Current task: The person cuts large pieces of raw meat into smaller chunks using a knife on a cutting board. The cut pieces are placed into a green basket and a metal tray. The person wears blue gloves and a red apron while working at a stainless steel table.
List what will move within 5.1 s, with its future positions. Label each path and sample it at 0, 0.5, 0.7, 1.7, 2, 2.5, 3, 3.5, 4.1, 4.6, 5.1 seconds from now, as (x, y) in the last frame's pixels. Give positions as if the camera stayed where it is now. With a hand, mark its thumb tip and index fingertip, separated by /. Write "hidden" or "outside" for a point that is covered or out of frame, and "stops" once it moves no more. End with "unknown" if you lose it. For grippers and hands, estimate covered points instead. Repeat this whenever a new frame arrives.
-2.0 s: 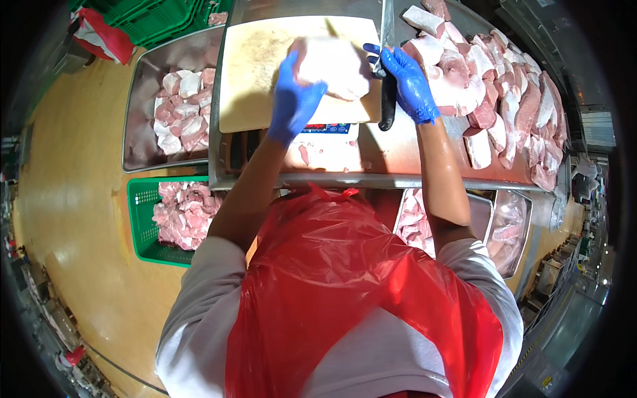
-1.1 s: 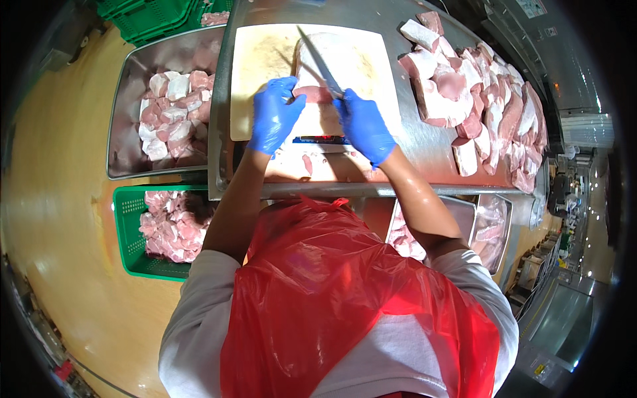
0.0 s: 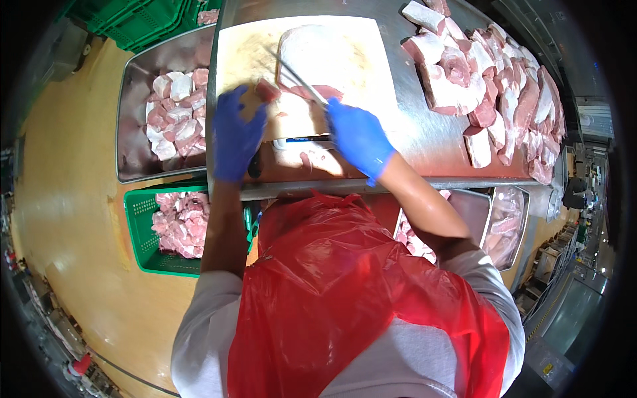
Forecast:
black-handled butcher knife: (318, 99) (345, 104) (310, 92) (404, 103) (390, 118) (318, 93) (361, 111) (320, 110) (419, 114) (413, 118) (340, 119)
rounded fat-capped pork chunk: (313, 62) (313, 62) (313, 62) (322, 68) (319, 67) (323, 66) (323, 66) (323, 66) (323, 66) (324, 75) (306, 74)
left hand: (256, 110)/(242, 95) (284, 93)/(276, 85) (283, 93)/(274, 91) (336, 77)/(319, 29) (311, 97)/(303, 59) (267, 128)/(266, 121) (305, 89)/(296, 91) (287, 94)/(276, 99) (202, 147)/(188, 129) (319, 88)/(355, 77) (285, 115)/(282, 106)
right hand: (337, 120)/(336, 113) (359, 127)/(359, 116) (323, 106)/(321, 98) (403, 122)/(404, 125) (392, 137)/(396, 135) (340, 113)/(339, 102) (372, 143)/(374, 128) (338, 135)/(341, 126) (408, 134)/(414, 134) (410, 140)/(415, 139) (348, 143)/(356, 134)

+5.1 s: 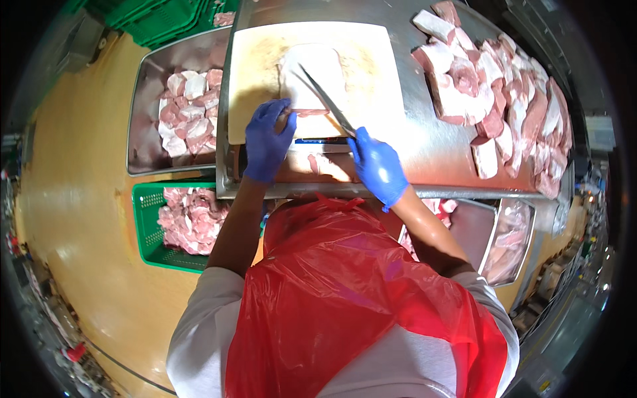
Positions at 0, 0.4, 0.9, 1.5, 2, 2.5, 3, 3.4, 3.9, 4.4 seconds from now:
black-handled butcher knife: (344, 121) (322, 122) (312, 96) (415, 140) (417, 112) (382, 94) (325, 93) (406, 132) (389, 89) (336, 105)
thin fatty pork strip: hidden hidden (298, 112) (187, 198) hidden hidden hidden hidden hidden hidden
narrow pork strip: hidden hidden hidden hidden hidden hidden hidden (341, 117) (354, 100) (194, 213)
left hand: (290, 117)/(288, 108) (277, 118)/(276, 119) (291, 113)/(287, 110) (194, 197)/(189, 190) (324, 99)/(324, 56) (341, 115)/(348, 97) (237, 164)/(240, 156) (281, 142)/(280, 131) (363, 131)/(365, 117) (203, 218)/(196, 206)
right hand: (352, 145)/(359, 137) (340, 142)/(341, 133) (331, 127)/(333, 116) (426, 161)/(429, 154) (407, 131)/(410, 131) (382, 114)/(386, 115) (340, 103)/(343, 98) (416, 138)/(415, 132) (388, 106)/(392, 106) (342, 121)/(350, 120)

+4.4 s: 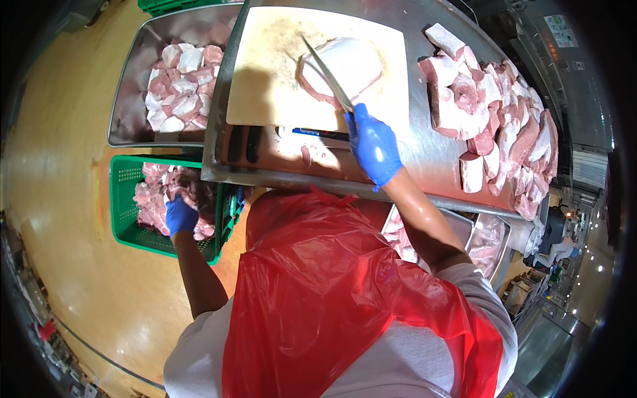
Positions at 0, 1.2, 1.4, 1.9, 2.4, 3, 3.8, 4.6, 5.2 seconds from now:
black-handled butcher knife: (344, 100) (333, 107) (389, 153) (421, 90) (443, 145) (447, 195) (449, 157) (398, 97) (318, 96)
rounded fat-capped pork chunk: (340, 71) (340, 71) (340, 71) (346, 71) (305, 46) hidden hidden hidden hidden
rectangular fat-capped pork chunk: hidden hidden hidden hidden hidden (440, 109) (439, 136) (334, 68) (334, 68)
small pink pork slice: hidden (304, 91) (236, 137) hidden hidden hidden hidden hidden hidden
left hand: (184, 200)/(177, 186) (295, 94)/(285, 98) (227, 137)/(219, 136) (322, 72)/(319, 29) (313, 74)/(319, 44) (436, 87)/(433, 68) (435, 126)/(429, 120) (258, 77)/(259, 64) (296, 93)/(295, 91)
right hand: (348, 117)/(356, 117) (348, 131)/(351, 119) (402, 170)/(406, 158) (411, 104)/(416, 105) (436, 161)/(439, 161) (443, 200)/(433, 203) (447, 156)/(441, 155) (398, 112)/(392, 114) (330, 124)/(335, 114)

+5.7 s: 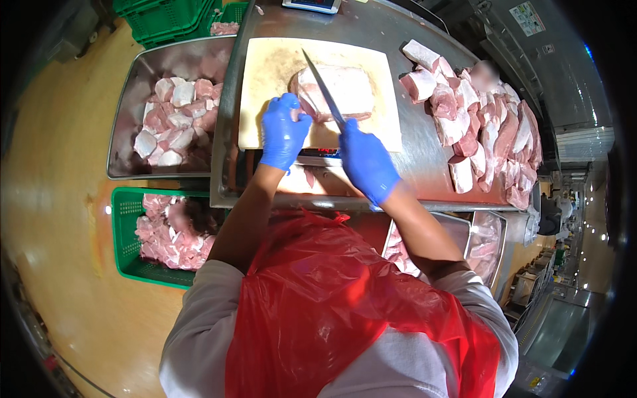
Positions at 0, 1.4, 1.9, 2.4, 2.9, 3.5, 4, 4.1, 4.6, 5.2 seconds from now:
black-handled butcher knife: (336, 113) (330, 113) (352, 161) (318, 97) (369, 180) (380, 82) (387, 105) (394, 91) (334, 121) (353, 122)
rectangular fat-capped pork chunk: (332, 94) (332, 94) (332, 94) (332, 94) (332, 94) (340, 91) (343, 100) (348, 98) stops
pink pork slice: hidden hidden hidden (294, 98) (210, 173) hidden hidden hidden hidden hidden
left hand: (307, 111)/(295, 104) (291, 113)/(294, 99) (261, 111)/(260, 104) (294, 93)/(289, 88) (203, 168)/(199, 161) (323, 108)/(320, 99) (314, 109)/(312, 86) (320, 121)/(314, 99) (319, 125)/(314, 117) (319, 118)/(311, 108)
right hand: (345, 143)/(350, 133) (335, 135)/(343, 131) (360, 181)/(366, 173) (323, 121)/(328, 114) (376, 197)/(382, 192) (377, 78)/(371, 79) (386, 103)/(380, 109) (392, 91)/(388, 99) (342, 149)/(347, 145) (354, 151)/(361, 145)

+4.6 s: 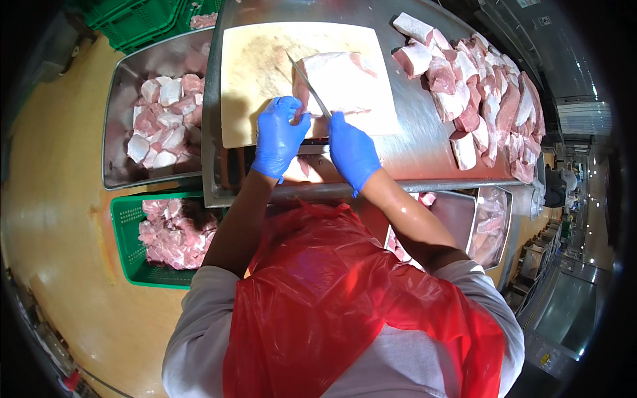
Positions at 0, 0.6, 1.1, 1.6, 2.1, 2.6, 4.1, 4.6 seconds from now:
black-handled butcher knife: (322, 106) (342, 107) (326, 88) (326, 133) (414, 123) (379, 75) (304, 77) (351, 129)
broad lean pork slice: hidden (302, 86) (296, 91) (288, 98) hidden hidden hidden hidden
left hand: (306, 113)/(299, 106) (306, 106)/(296, 96) (305, 94)/(295, 97) (276, 92)/(273, 92) (170, 162)/(163, 148) (296, 67)/(296, 57) (279, 99)/(269, 95) (291, 94)/(283, 80)
right hand: (334, 136)/(339, 131) (345, 138)/(353, 131) (326, 111)/(336, 105) (335, 164)/(343, 153) (403, 129)/(399, 131) (377, 76)/(376, 77) (299, 101)/(313, 96) (363, 163)/(368, 154)

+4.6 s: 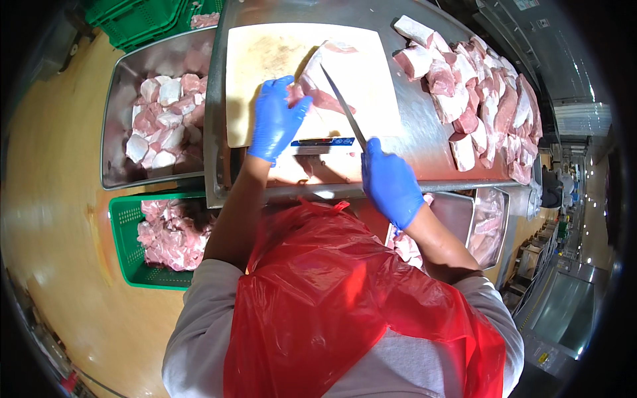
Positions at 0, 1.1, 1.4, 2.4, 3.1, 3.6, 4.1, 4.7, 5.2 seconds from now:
black-handled butcher knife: (356, 129) (325, 142) (259, 188) (365, 133) (339, 107) (382, 122) (351, 118) (411, 105) (365, 100)
left hand: (297, 93)/(289, 80) (163, 181)/(146, 172) (189, 191)/(162, 169) (236, 120)/(236, 109) (271, 114)/(270, 104) (319, 116)/(312, 101) (305, 118)/(307, 109) (166, 166)/(155, 153) (342, 46)/(339, 41)
right hand: (367, 163)/(373, 155) (336, 164)/(340, 156) (293, 202)/(286, 194) (377, 146)/(382, 139) (355, 129)/(355, 115) (398, 147)/(396, 131) (367, 139)/(368, 128) (406, 108)/(400, 113) (364, 95)/(355, 97)

